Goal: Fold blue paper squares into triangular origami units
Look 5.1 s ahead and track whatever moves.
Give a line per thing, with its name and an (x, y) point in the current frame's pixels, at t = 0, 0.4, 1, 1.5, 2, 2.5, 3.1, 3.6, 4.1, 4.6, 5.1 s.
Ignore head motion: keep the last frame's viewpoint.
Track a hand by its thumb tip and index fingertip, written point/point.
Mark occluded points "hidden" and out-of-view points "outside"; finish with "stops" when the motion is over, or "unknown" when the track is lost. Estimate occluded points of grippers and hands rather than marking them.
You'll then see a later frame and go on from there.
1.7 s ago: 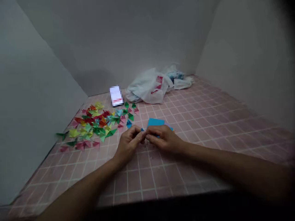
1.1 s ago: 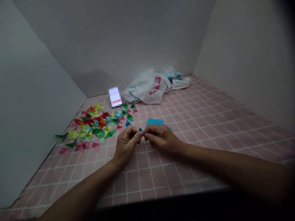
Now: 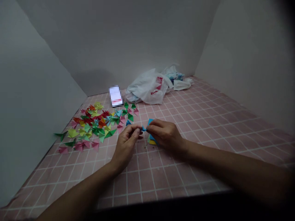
left hand: (140, 129)/(143, 129) (140, 129)/(143, 129) (144, 131)/(143, 132) (144, 130)/(144, 133) (143, 129)/(142, 132) (144, 132)/(143, 134) (145, 134)/(144, 137) (145, 134)/(144, 136) (145, 134)/(143, 137) stops
right hand: (149, 129)/(146, 133) (150, 129)/(147, 133) (149, 131)/(151, 138) (149, 130)/(148, 134) (147, 131)/(144, 131) (147, 130)/(146, 133) (146, 132)/(147, 134) (146, 131)/(148, 135) (146, 133)/(148, 137) (147, 132)/(146, 136) (147, 133)/(149, 137)

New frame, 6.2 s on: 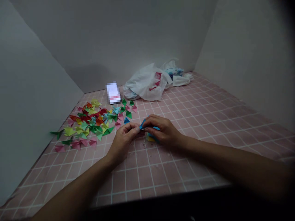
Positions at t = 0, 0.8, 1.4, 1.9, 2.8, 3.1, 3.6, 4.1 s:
left hand: (141, 128)/(139, 130) (145, 132)/(140, 129) (143, 132)/(140, 130) (145, 134)/(140, 130) (143, 129)/(141, 128) (146, 134)/(141, 128) stops

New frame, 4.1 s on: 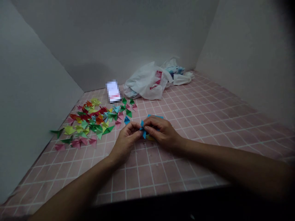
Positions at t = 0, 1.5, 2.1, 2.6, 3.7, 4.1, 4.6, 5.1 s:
small blue folded origami unit: (143, 130) (142, 116) (136, 115) stops
blue paper square: (155, 117) (155, 117) (155, 117) (155, 117) (146, 131) (148, 134) (150, 135) (151, 140)
left hand: (145, 132)/(141, 129) (137, 126)/(136, 122) (153, 144)/(156, 146) (153, 144)/(156, 145) (145, 128)/(142, 131) (144, 128)/(143, 137) (145, 133)/(143, 135) (138, 133)/(142, 136)
right hand: (145, 127)/(144, 131) (148, 117)/(146, 119) (139, 114)/(138, 116) (152, 111)/(150, 111) (151, 123)/(157, 130) (151, 129)/(158, 134) (152, 132)/(155, 135) (159, 129)/(156, 132)

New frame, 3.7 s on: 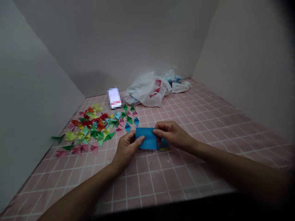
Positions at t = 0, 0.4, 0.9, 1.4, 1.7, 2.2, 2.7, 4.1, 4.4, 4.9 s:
blue paper square: (146, 138) (149, 141) (150, 142) (151, 147) (150, 144) (150, 143) (150, 141) (151, 142) (151, 144) (149, 145)
left hand: (146, 137)/(143, 139) (145, 137)/(143, 144) (146, 141)/(144, 143) (138, 141)/(143, 145) (144, 140)/(142, 146) (145, 138)/(138, 146) (143, 136)/(138, 145) (139, 139)/(144, 142) (148, 139)/(146, 138) (148, 138)/(145, 144)
right hand: (151, 132)/(157, 138) (151, 137)/(158, 142) (153, 140)/(155, 143) (159, 138)/(156, 141) (156, 138)/(157, 143) (153, 137)/(163, 141) (154, 132)/(162, 139) (160, 139)/(158, 142) (160, 140)/(158, 145) (156, 140)/(152, 138)

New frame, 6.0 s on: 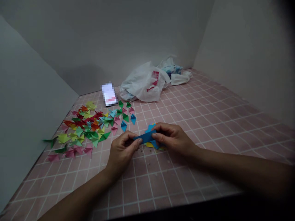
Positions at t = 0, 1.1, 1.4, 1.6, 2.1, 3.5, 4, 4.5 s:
blue paper square: (145, 138) (146, 138) (145, 138) (145, 138) (145, 138) (145, 148) (146, 150) (146, 146)
left hand: (142, 139)/(139, 143) (142, 139)/(138, 145) (141, 138)/(138, 143) (140, 137)/(138, 142) (140, 138)/(137, 143) (146, 143)/(143, 150) (146, 144)/(140, 153) (145, 142)/(139, 150)
right hand: (151, 136)/(153, 138) (151, 134)/(156, 141) (151, 133)/(155, 141) (151, 134)/(154, 141) (151, 134)/(154, 140) (148, 141)/(153, 147) (149, 145)/(159, 149) (146, 146)/(157, 150)

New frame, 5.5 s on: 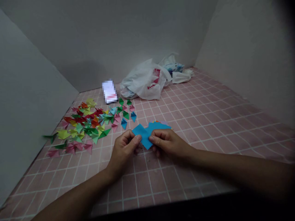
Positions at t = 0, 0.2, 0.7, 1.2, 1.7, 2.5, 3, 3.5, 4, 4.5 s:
blue paper square: (144, 136) (144, 136) (145, 138) (143, 138) (145, 137) (147, 144) (147, 145) (151, 151) (150, 149) (147, 141)
left hand: (142, 136)/(137, 144) (142, 137)/(138, 144) (143, 138)/(143, 133) (144, 139)/(140, 143) (139, 133)/(137, 143) (146, 140)/(143, 147) (144, 141)/(144, 145) (149, 144)/(146, 154) (147, 142)/(146, 149) (142, 135)/(142, 142)
right hand: (146, 138)/(154, 147) (148, 130)/(156, 141) (148, 132)/(156, 141) (150, 136)/(154, 140) (150, 135)/(154, 139) (150, 140)/(159, 147) (145, 151)/(147, 149) (148, 145)/(154, 152) (149, 143)/(153, 149) (152, 134)/(155, 140)

